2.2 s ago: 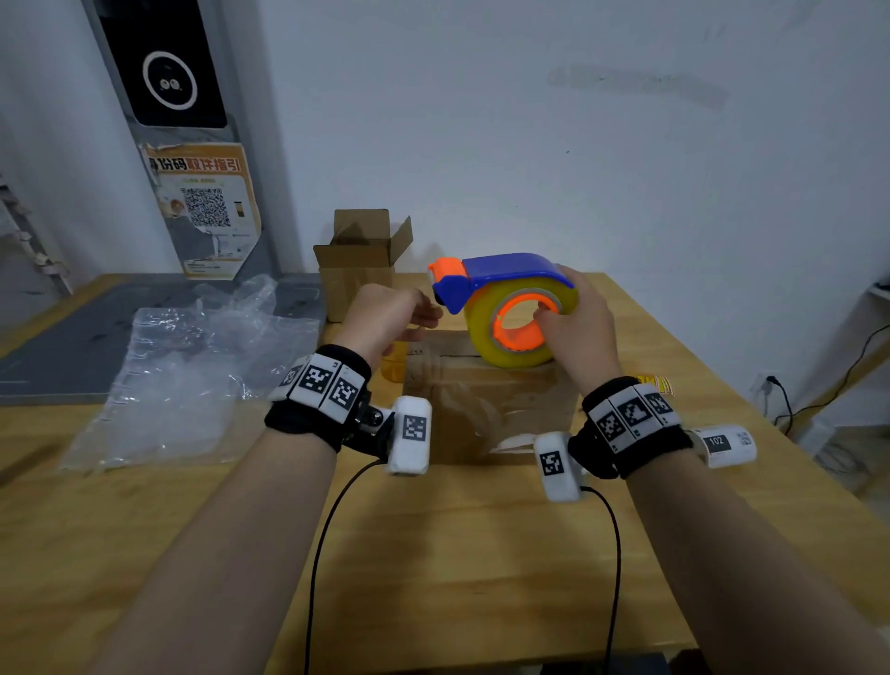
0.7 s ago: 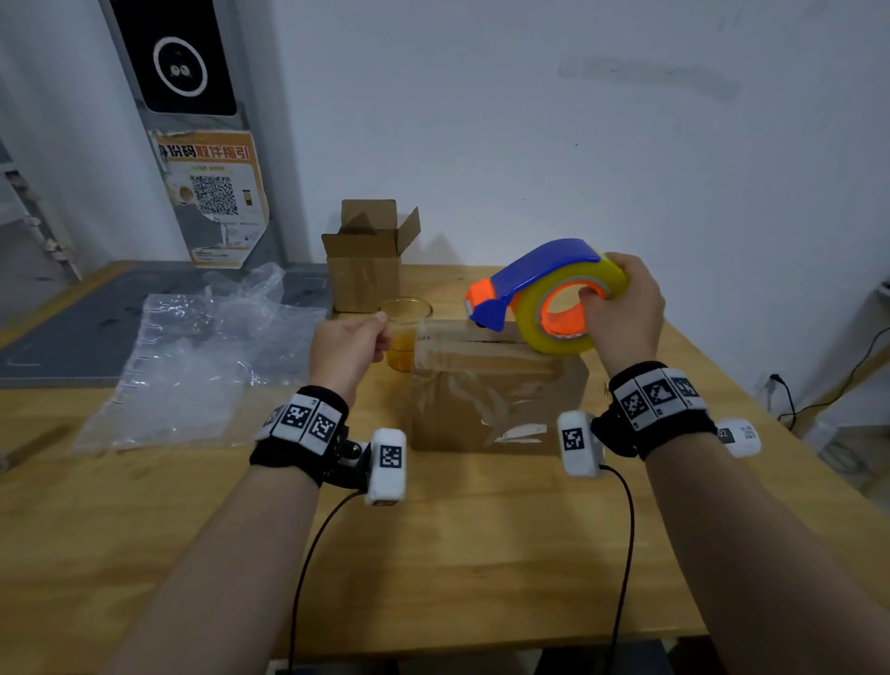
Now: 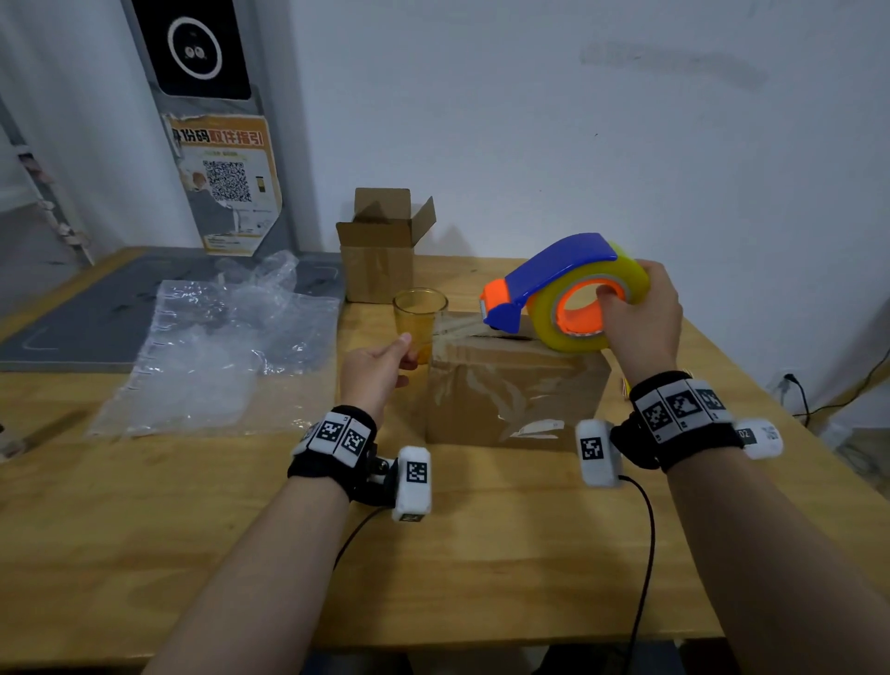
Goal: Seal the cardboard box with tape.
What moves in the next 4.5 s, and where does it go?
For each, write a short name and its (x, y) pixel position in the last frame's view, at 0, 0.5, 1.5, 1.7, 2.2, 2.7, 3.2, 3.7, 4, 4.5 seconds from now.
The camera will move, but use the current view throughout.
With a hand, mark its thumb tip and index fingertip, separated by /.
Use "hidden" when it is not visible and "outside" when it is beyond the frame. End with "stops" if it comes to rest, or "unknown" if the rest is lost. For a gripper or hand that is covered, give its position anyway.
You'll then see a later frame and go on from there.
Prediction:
blue and orange tape dispenser with tape roll: (574, 292) (574, 293) (573, 293) (567, 294) (555, 298) (566, 302) (670, 313) (757, 367) (737, 386) (694, 405)
closed cardboard box with white label: (516, 383) (516, 383) (518, 382) (503, 384) (497, 381) (498, 385) (513, 382) (519, 383) (521, 386) (515, 376)
left hand: (405, 332)/(415, 350) (405, 329)/(416, 346) (479, 347)/(457, 329) (452, 330)/(439, 324) (546, 370)/(531, 356) (569, 378)/(520, 355) (567, 370)/(521, 347) (565, 369)/(520, 348) (567, 369)/(518, 349) (562, 378)/(577, 331)
right hand: (607, 286)/(617, 269) (607, 287)/(619, 270) (603, 297)/(612, 272) (581, 311)/(589, 286) (559, 321)/(573, 295) (569, 324)/(580, 296) (673, 331)/(683, 305) (763, 389)/(772, 365) (748, 413)/(753, 382) (703, 431)/(707, 379)

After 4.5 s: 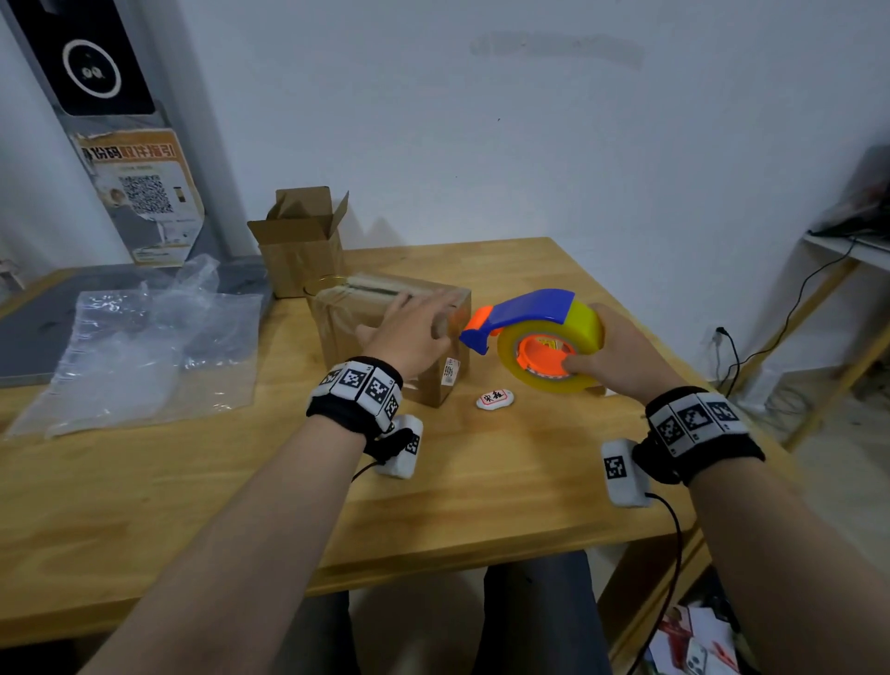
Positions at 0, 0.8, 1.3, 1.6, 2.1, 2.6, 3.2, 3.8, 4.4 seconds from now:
blue and orange tape dispenser with tape roll: (542, 341) (516, 371) (540, 349) (512, 297) (477, 301) (470, 307) (472, 287) stops
closed cardboard box with white label: (392, 335) (387, 332) (389, 330) (396, 325) (406, 313) (388, 306) stops
left hand: (445, 336)/(457, 293) (419, 344)/(464, 326) (425, 341)/(454, 308) (424, 335)/(440, 296) (385, 345)/(419, 305) (342, 309)/(377, 279) (380, 284)/(387, 279) (400, 324)/(396, 291) (392, 338)/(390, 292)
right hand: (562, 365)/(565, 320) (516, 370)/(491, 323) (535, 337)/(541, 298) (512, 282)/(532, 268) (478, 290)/(485, 301) (465, 285)/(479, 294) (402, 264)/(386, 264) (394, 298)/(392, 285) (395, 337)/(391, 285)

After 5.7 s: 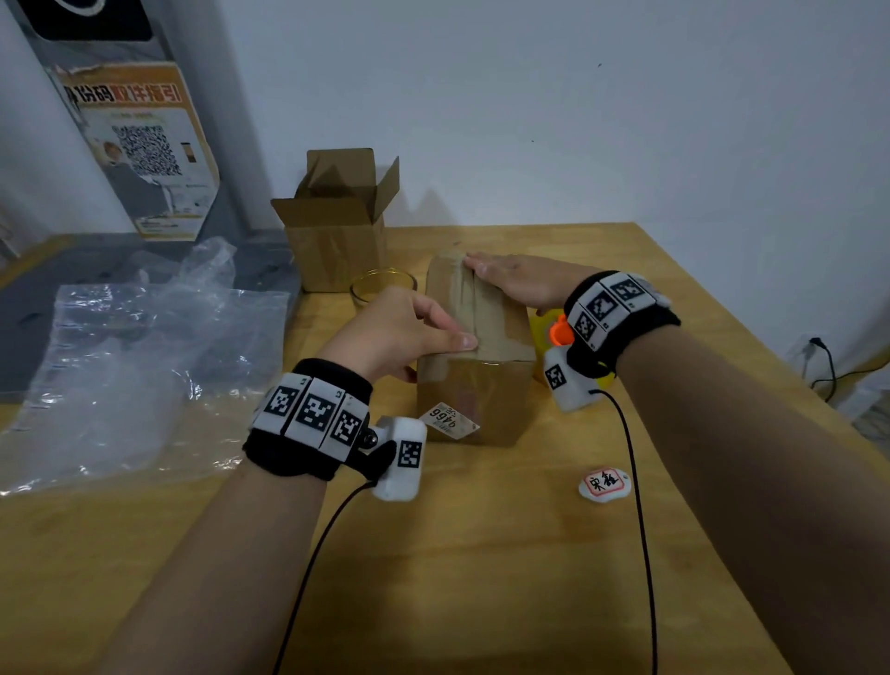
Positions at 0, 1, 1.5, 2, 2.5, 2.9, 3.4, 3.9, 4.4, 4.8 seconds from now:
blue and orange tape dispenser with tape roll: (553, 333) (590, 321) (639, 276) (620, 335) (615, 336) (628, 318) (642, 307) (653, 305) (608, 310) (621, 327)
closed cardboard box with white label: (477, 348) (484, 358) (486, 399) stops
left hand: (480, 339)/(462, 341) (492, 331)/(472, 336) (496, 194)/(525, 230) (485, 184)/(506, 260) (498, 225)/(511, 257) (478, 244)/(515, 292) (492, 230)/(523, 286) (492, 262)/(508, 278) (473, 279)/(476, 306) (464, 302)/(473, 325)
right hand: (477, 262)/(467, 256) (606, 329)/(625, 307) (655, 262)/(687, 197) (623, 285)/(636, 219) (626, 290)/(642, 225) (664, 285)/(669, 211) (680, 286)/(699, 213) (682, 286)/(727, 230) (640, 303)/(676, 229) (666, 335)/(682, 265)

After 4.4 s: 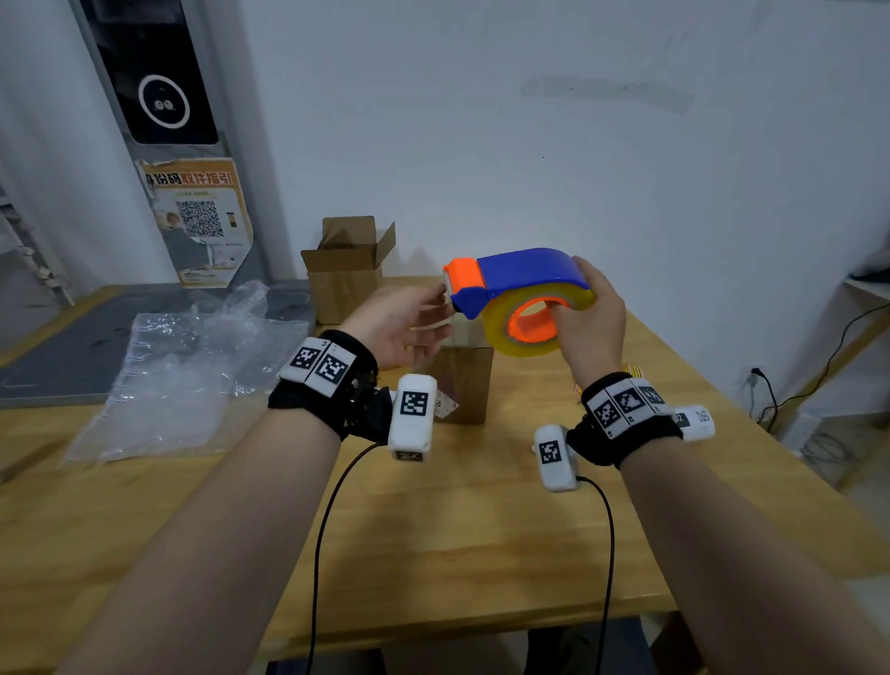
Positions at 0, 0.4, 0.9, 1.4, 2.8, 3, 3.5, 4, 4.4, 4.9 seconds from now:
blue and orange tape dispenser with tape roll: (524, 299) (531, 307) (577, 321) (592, 332) (558, 334) (561, 334) (575, 328) (594, 318) (605, 308) (596, 317)
closed cardboard box with white label: (455, 363) (455, 363) (455, 363) (455, 363) (455, 363) (455, 363) (466, 332) (471, 334) (468, 333) (462, 337)
left hand: (446, 285)/(448, 301) (442, 303)/(447, 317) (407, 313)/(408, 325) (383, 337)/(387, 347) (389, 333)/(369, 322) (421, 302)/(414, 287) (527, 355)/(520, 330) (516, 342)/(514, 324) (501, 325)/(506, 325) (495, 327)/(496, 338)
right hand: (554, 304)/(572, 258) (573, 324)/(575, 279) (617, 336)/(630, 294) (629, 349)/(642, 319) (596, 351)/(608, 326) (597, 351)/(612, 324) (607, 343)/(625, 315) (615, 329)/(637, 294) (627, 316)/(653, 289) (614, 335)/(638, 298)

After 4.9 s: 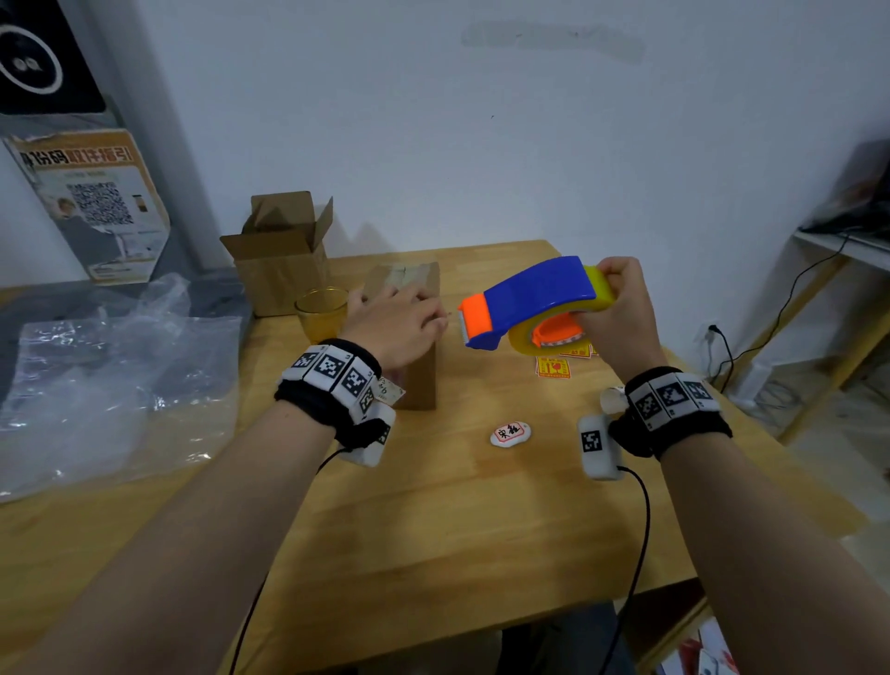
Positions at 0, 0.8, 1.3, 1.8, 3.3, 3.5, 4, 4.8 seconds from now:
blue and orange tape dispenser with tape roll: (541, 305) (522, 367) (486, 374) (450, 367) (447, 330) (426, 317) stops
closed cardboard box with white label: (398, 331) (388, 339) (386, 332) (385, 330) (380, 337) (394, 335) stops
left hand: (441, 314)/(445, 324) (403, 322)/(420, 331) (411, 331)/(424, 339) (404, 334)/(421, 336) (320, 307)/(306, 313) (349, 317)/(319, 315) (381, 320)/(336, 321) (306, 337)/(352, 345)
right hand: (570, 313)/(594, 271) (527, 356)/(485, 312) (498, 320)/(445, 309) (476, 309)/(440, 303) (466, 313)/(511, 301) (452, 281)/(464, 282) (396, 323)/(421, 307) (429, 314)/(424, 320)

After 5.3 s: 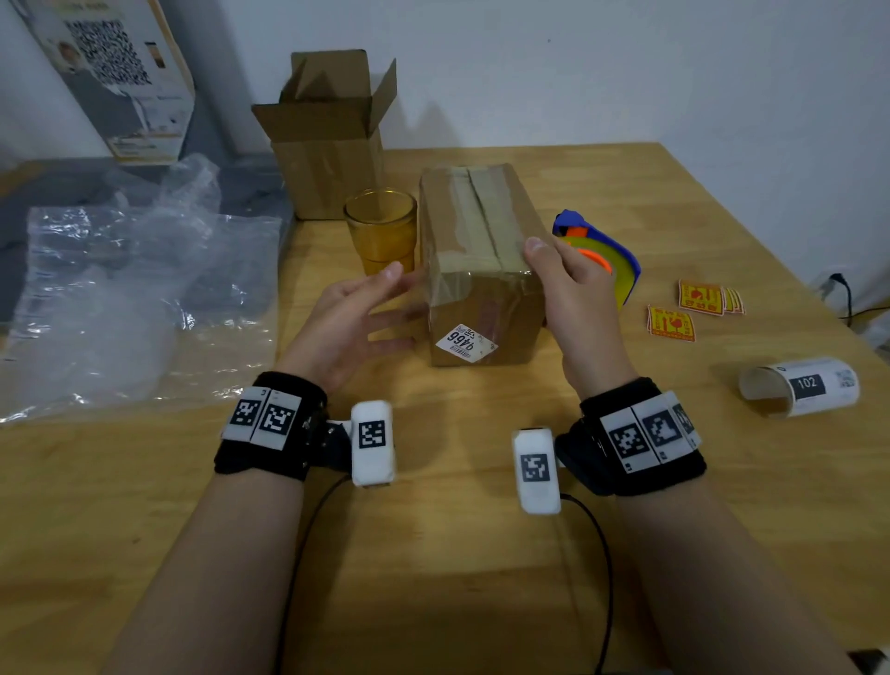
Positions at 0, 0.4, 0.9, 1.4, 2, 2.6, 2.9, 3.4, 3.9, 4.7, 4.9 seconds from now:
closed cardboard box with white label: (483, 264) (481, 264) (479, 264) (478, 265) (479, 265) (467, 271) (463, 273) (462, 272) (464, 271) (450, 272) (456, 274)
left hand: (402, 269)/(424, 282) (415, 276)/(435, 285) (419, 277)/(416, 295) (415, 262)/(417, 267) (417, 248)/(422, 238) (382, 238)/(416, 255) (459, 277)/(455, 256) (428, 275)/(438, 259) (413, 279)/(429, 233) (417, 236)/(417, 248) (513, 240)/(464, 218)
right hand: (528, 235)/(529, 229) (532, 235)/(523, 231) (529, 240)/(523, 230) (525, 236)/(518, 229) (557, 229)/(526, 234) (520, 269)/(512, 261) (472, 275)/(480, 251) (495, 300)/(499, 264) (516, 276)/(506, 244) (531, 254)/(517, 242) (544, 208)/(532, 201)

